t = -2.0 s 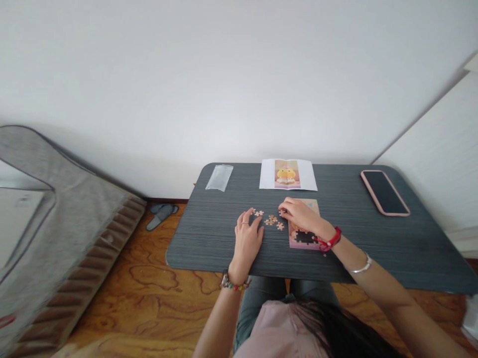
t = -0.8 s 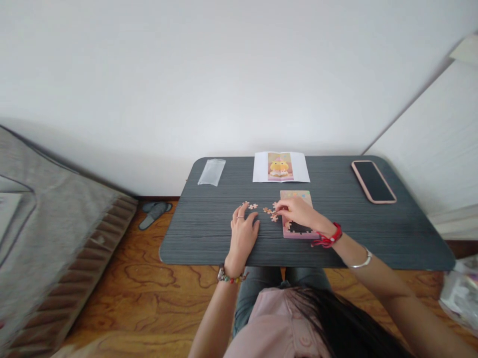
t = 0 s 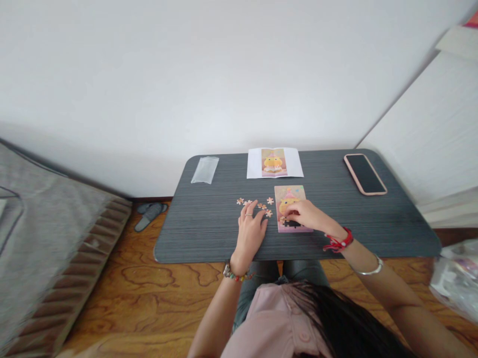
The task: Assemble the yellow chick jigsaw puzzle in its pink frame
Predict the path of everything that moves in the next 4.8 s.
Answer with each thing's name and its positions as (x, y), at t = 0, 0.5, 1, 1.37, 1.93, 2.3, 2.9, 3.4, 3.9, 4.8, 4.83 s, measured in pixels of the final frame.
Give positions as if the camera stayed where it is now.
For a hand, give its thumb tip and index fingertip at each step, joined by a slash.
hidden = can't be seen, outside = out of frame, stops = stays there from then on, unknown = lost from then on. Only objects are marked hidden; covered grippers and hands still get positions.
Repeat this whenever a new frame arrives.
peach jigsaw piece: (284, 219) (263, 222) stops
peach jigsaw piece: (268, 213) (268, 213) (269, 213) (276, 211) (294, 218) (290, 219) (265, 214) stops
pink jigsaw piece: (270, 200) (270, 200) (270, 200) (270, 200) (270, 200) (270, 200) hidden hidden (270, 200) (285, 217) (285, 217)
left hand: (263, 219)/(266, 212) (249, 217)/(251, 210) (249, 216)/(252, 209) (262, 216)/(264, 210) (273, 221)/(276, 215) (271, 221)/(274, 215) (238, 216)/(239, 210) (238, 211)/(240, 202) (240, 214)/(242, 205) (277, 225)/(283, 221) (277, 225)/(284, 222)
right hand: (286, 217)/(283, 221) (267, 219)/(266, 221) (269, 216)/(270, 214) (277, 211)/(276, 210) (296, 219)/(293, 217) (293, 219)/(290, 219) (267, 212)/(264, 214) (261, 198)/(256, 198) (272, 206)/(271, 203) (289, 223)/(286, 225) (289, 223)/(285, 225)

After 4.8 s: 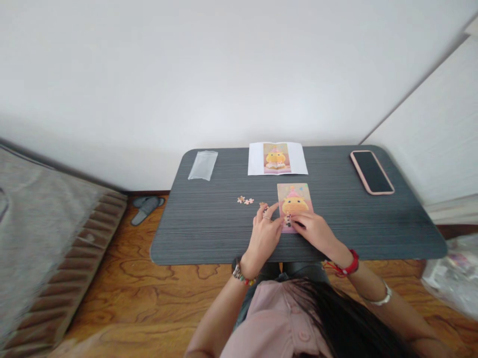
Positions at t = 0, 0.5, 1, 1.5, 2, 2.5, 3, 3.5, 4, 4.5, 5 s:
pink jigsaw piece: (288, 218) (288, 219) (289, 219) (289, 220) (290, 218) (289, 217) (288, 212) (272, 208) hidden hidden hidden
left hand: (280, 225)/(286, 221) (280, 226)/(287, 224) (283, 226)/(291, 220) (283, 226)/(290, 220) (283, 226)/(289, 220) (283, 225)/(289, 221) (267, 220)/(272, 213) (240, 212)/(243, 205) (241, 213)/(244, 206) (246, 215)/(249, 207) (264, 212)/(266, 213)
right hand: (292, 223)/(288, 224) (293, 221)/(288, 221) (293, 221)/(290, 221) (293, 220)/(290, 222) (294, 221)/(291, 221) (296, 220)/(293, 221) (290, 212)/(287, 213) (278, 213)/(276, 215) (262, 210)/(259, 209) (267, 217)/(267, 217) (269, 215)/(272, 213)

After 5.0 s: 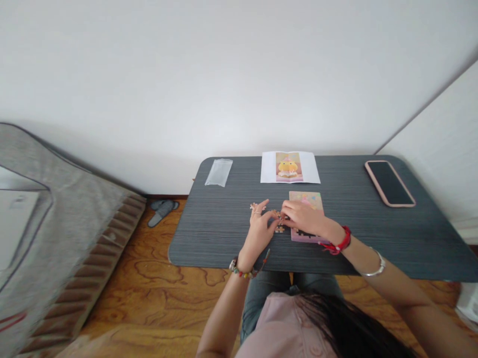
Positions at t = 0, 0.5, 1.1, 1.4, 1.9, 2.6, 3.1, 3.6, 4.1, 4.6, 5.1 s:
peach jigsaw piece: (280, 221) (282, 222) (294, 219) (298, 224) stops
left hand: (276, 220)/(278, 220) (274, 226)/(278, 223) (291, 224)/(292, 225) (293, 228)/(295, 230) (293, 228)/(296, 231) (293, 230)/(297, 224) (293, 230)/(296, 225) stops
right hand: (281, 222)/(284, 220) (285, 224)/(286, 226) (297, 220)/(295, 223) (303, 230)/(298, 225) (304, 233)/(300, 230) (305, 224)/(307, 230) (305, 226)/(306, 229) stops

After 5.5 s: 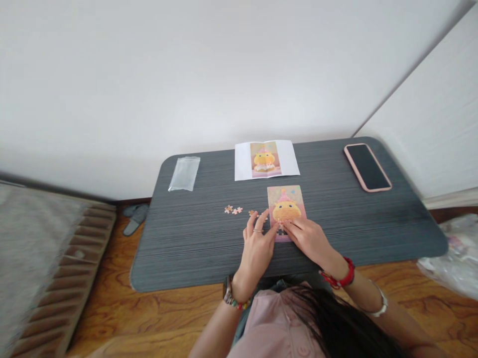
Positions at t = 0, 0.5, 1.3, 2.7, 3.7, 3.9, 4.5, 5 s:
peach jigsaw piece: (280, 226) (280, 225) (284, 218) (267, 217) (281, 225) stops
left hand: (270, 234)/(280, 228) (271, 234)/(280, 226) (274, 234)/(279, 226) (253, 231)/(254, 222) (271, 232)/(277, 224) (272, 233)/(279, 226) (273, 235)/(281, 226) (273, 237)/(281, 226)
right hand: (286, 228)/(285, 230) (286, 228)/(286, 230) (290, 218)/(289, 223) (270, 222)/(271, 219) (282, 229)/(285, 226) (283, 228)/(284, 226) (285, 227)/(284, 228) (293, 231)/(283, 225)

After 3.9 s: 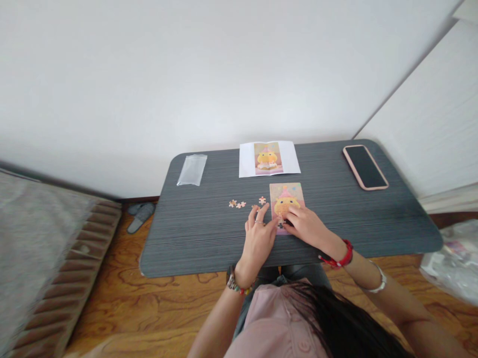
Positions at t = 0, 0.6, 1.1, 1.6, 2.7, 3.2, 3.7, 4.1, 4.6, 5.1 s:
left hand: (273, 227)/(279, 221) (274, 228)/(281, 221) (274, 231)/(282, 221) (271, 230)/(283, 220) (248, 225)/(250, 217) (242, 217)/(245, 207) (234, 215)/(236, 205) stops
right hand: (284, 222)/(285, 221) (285, 222)/(285, 223) (293, 226)/(283, 220) (294, 227)/(286, 224) (287, 206)/(281, 207) (262, 203)/(262, 200) (257, 211)/(257, 209) (259, 213)/(261, 214) (245, 207)/(245, 206) (245, 205)/(242, 204)

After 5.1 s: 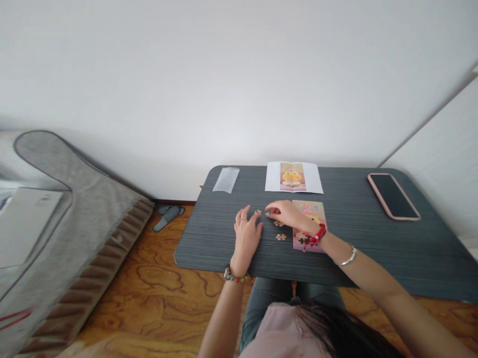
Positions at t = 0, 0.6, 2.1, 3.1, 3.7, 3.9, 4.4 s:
pale pink jigsaw piece: (267, 213) (305, 224) (313, 234) stops
left hand: (258, 224)/(260, 216) (301, 229)/(300, 226) (304, 235)/(305, 238) (303, 240)/(306, 239) stops
right hand: (269, 215)/(266, 214) (307, 222)/(309, 226) (317, 237)/(314, 238) (316, 236)/(315, 240) (316, 235)/(316, 239) (316, 236)/(315, 239) (322, 243)/(310, 236)

